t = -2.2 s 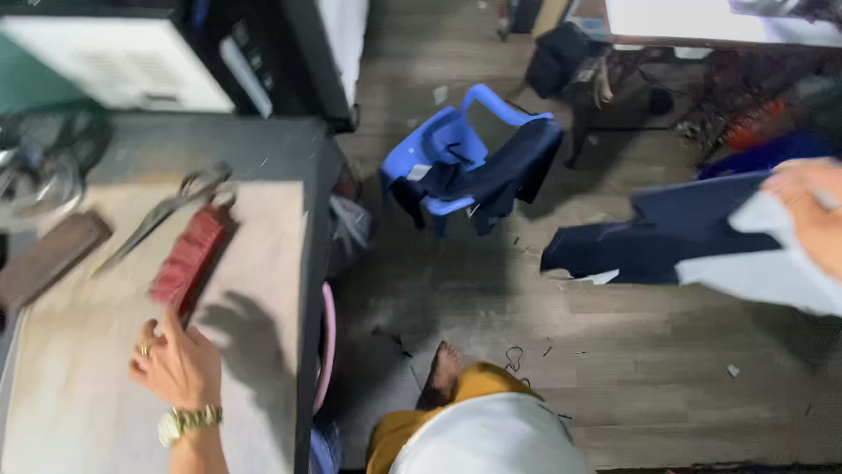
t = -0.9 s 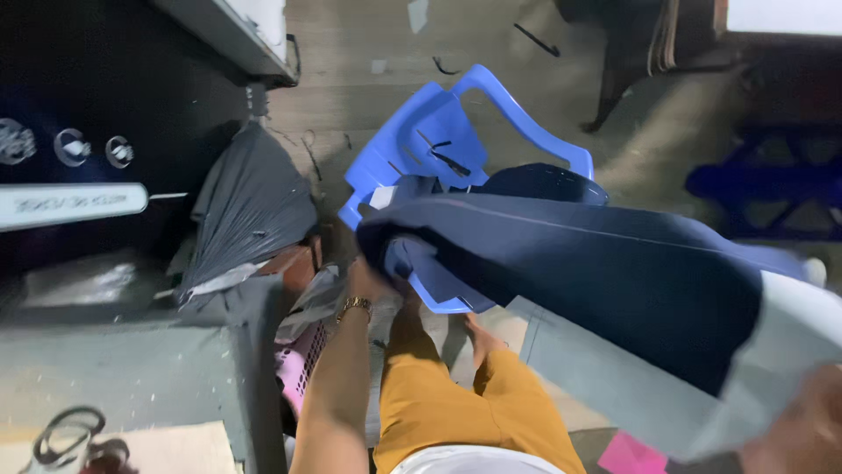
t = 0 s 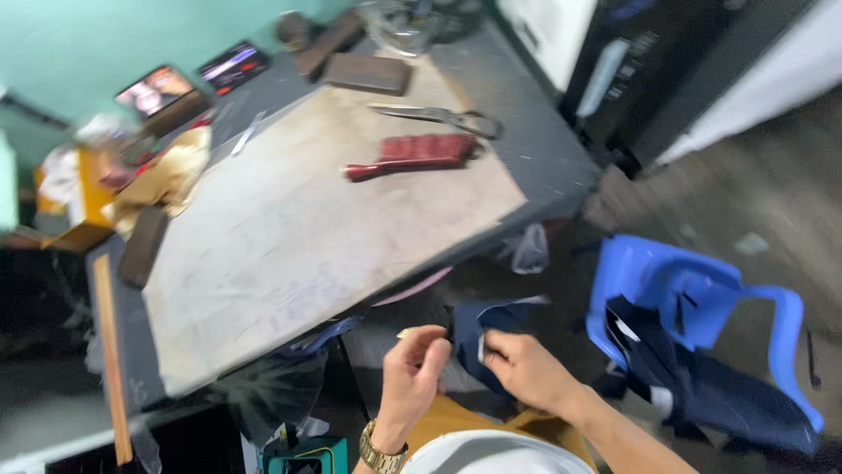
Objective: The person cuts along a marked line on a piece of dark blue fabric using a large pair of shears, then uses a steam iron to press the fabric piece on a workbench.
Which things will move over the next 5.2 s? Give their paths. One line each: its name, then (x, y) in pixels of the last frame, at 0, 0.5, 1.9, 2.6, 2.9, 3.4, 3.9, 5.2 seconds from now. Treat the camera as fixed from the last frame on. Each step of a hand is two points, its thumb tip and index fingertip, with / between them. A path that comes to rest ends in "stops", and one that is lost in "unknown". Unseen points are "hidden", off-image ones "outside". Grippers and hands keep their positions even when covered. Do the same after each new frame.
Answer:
navy fabric panel with white interfacing: (489, 340) (318, 336) (175, 268) (281, 227) (294, 229) (284, 245) (243, 264) (290, 235)
left hand: (449, 347)/(451, 338) (271, 328)/(279, 323) (17, 231)/(22, 235) (172, 251)/(162, 241) (174, 312)/(152, 323) (150, 310)/(131, 320) (37, 347)/(49, 345) (222, 276)/(215, 263)
right hand: (483, 348)/(472, 346) (295, 304)/(304, 295) (351, 236)/(344, 241) (351, 193)/(360, 170) (407, 167)/(421, 146) (388, 186)/(396, 166) (400, 137)/(406, 138) (411, 189)/(429, 170)

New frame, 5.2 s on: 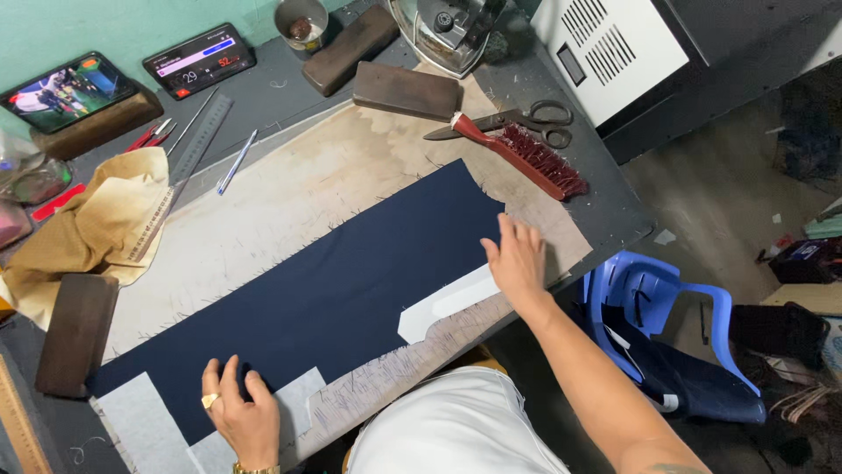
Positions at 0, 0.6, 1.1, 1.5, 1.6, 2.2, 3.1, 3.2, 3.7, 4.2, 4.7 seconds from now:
steam iron: (447, 26) (447, 26) (442, 77) (438, 112) (436, 130) (162, 446) outside outside (97, 406) outside (179, 362)
dark wooden pressing block: (76, 334) (76, 334) (76, 334) (76, 334) (76, 334) (67, 327) outside outside outside outside (141, 465)
left hand: (244, 375)/(231, 360) (291, 358)/(276, 344) (287, 388)/(266, 378) (180, 390)/(161, 381) (84, 385)/(61, 369) (89, 356)/(50, 329) outside outside outside outside outside
right hand: (478, 244)/(494, 221) (482, 61)/(489, 37) unknown

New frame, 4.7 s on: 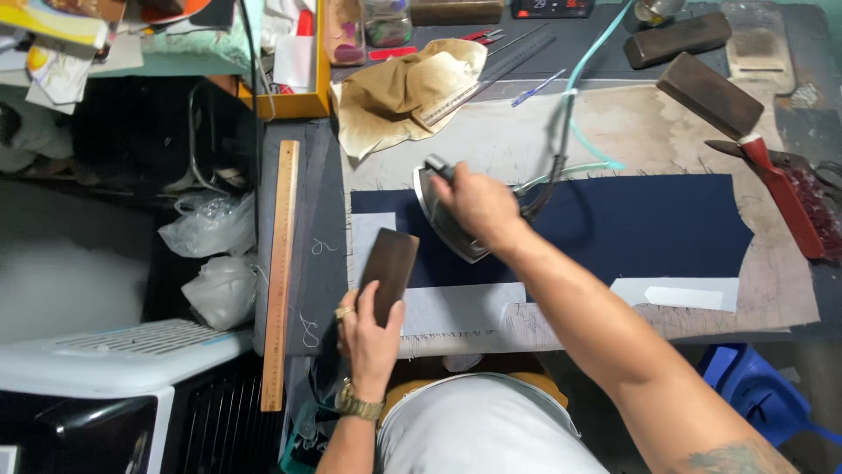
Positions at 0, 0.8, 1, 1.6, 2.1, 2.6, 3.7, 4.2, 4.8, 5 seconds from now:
steam iron: (460, 211) (495, 262) (563, 210) (597, 221) (639, 295) (657, 190) (754, 205) (735, 254) (841, 112) (829, 55)
dark wooden pressing block: (388, 274) (415, 272) (444, 279) (459, 272) (463, 272) (466, 271) (464, 270) (475, 265) (750, 269) (738, 215)
left hand: (396, 304)/(372, 284) (426, 302)/(400, 284) (453, 307)/(429, 288) (462, 292)/(436, 288) (462, 292)/(439, 287) (464, 289)/(442, 287) (459, 292)/(440, 290) (467, 287)/(447, 286) (693, 295)/(690, 262) (692, 253)/(693, 221)
right hand: (430, 184)/(458, 186) (473, 259)/(498, 253) (543, 183)/(571, 185) (582, 229)/(591, 211) (648, 336)/(636, 305) (634, 174)/(648, 167) (746, 179)/(761, 189) (731, 259)/(738, 257) outside (838, 4)/(840, 41)

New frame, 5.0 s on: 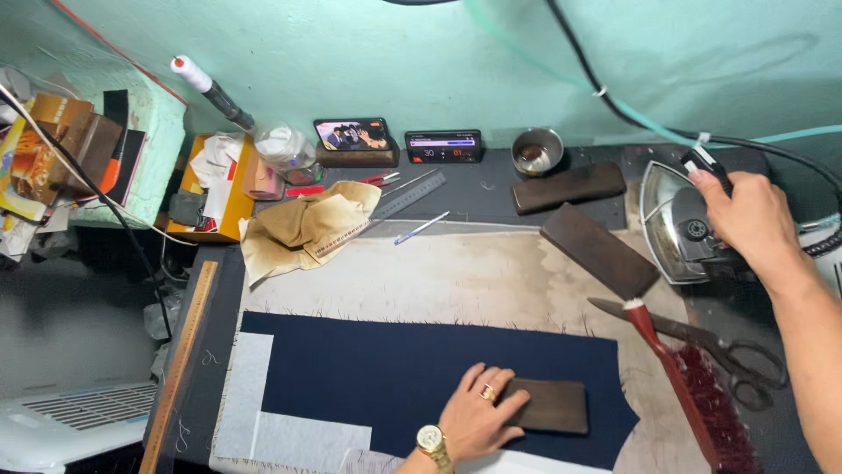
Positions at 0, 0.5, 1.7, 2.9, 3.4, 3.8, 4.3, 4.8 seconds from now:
navy fabric panel with white interfacing: (421, 382) (421, 382) (421, 382) (421, 354) (410, 360) (413, 380) (427, 380) (432, 400)
dark wooden pressing block: (542, 406) (371, 248) (357, 246) stops
red clothes brush: (691, 388) (691, 388) (691, 388) (691, 388) (689, 345) (720, 368) stops
left hand: (520, 431)/(523, 394) (375, 277)/(365, 248) (341, 385)/(342, 370) (164, 415)/(181, 396) (276, 391)/(267, 372) (251, 401)/(227, 393) (244, 402)/(236, 402) (246, 423)/(217, 451)
right hand: (694, 174)/(715, 208) (682, 241)/(713, 202) (614, 455)/(653, 459) (690, 448)/(706, 398) (689, 391)/(708, 367) (602, 391)/(613, 367) (638, 431)/(680, 424) (627, 469)/(674, 457)

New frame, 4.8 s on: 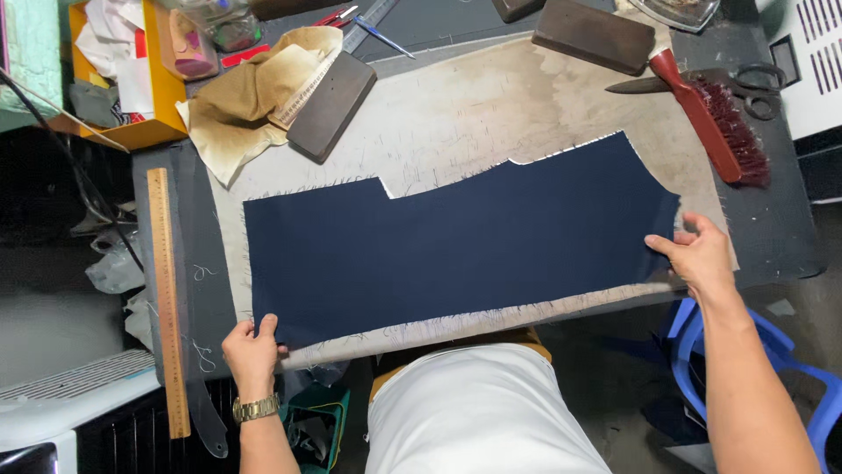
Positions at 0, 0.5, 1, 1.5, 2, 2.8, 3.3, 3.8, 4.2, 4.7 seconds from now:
navy fabric panel with white interfacing and chalk line: hidden (770, 464) (770, 464) (770, 464) (770, 464) (770, 464) (770, 464) (770, 464) outside outside
navy fabric panel with white interfacing: (454, 248) (429, 248) (430, 239) (448, 220) stops
left hand: (273, 317)/(254, 346) (311, 269)/(282, 250) (314, 269)/(290, 251) (330, 272)/(313, 259) (501, 269)/(509, 247) (637, 416)/(644, 411) (615, 447)/(610, 436) (574, 444)/(570, 427) (579, 439)/(575, 425) (656, 460)/(655, 444)
right hand: (650, 236)/(684, 215) (559, 227)/(572, 211) (668, 242)/(676, 229) (626, 233)/(633, 220) (670, 353)/(683, 345) outside (780, 467)/outside outside outside outside

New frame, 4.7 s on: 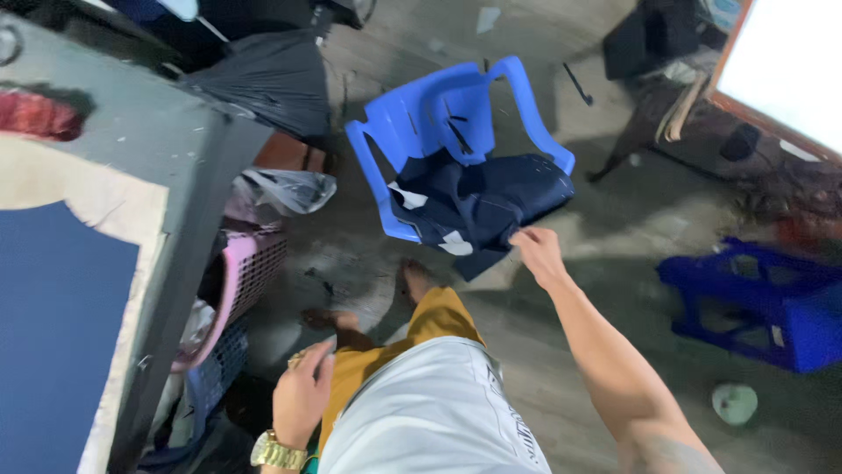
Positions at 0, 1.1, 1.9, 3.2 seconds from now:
navy fabric panel with white interfacing and chalk line: (489, 217) outside (3, 411) (6, 431)
left hand: (328, 358)/(329, 341) outside outside outside
right hand: (511, 240)/(523, 247) (108, 452)/(98, 455) (100, 332)/(63, 341) (60, 223)/(57, 192)

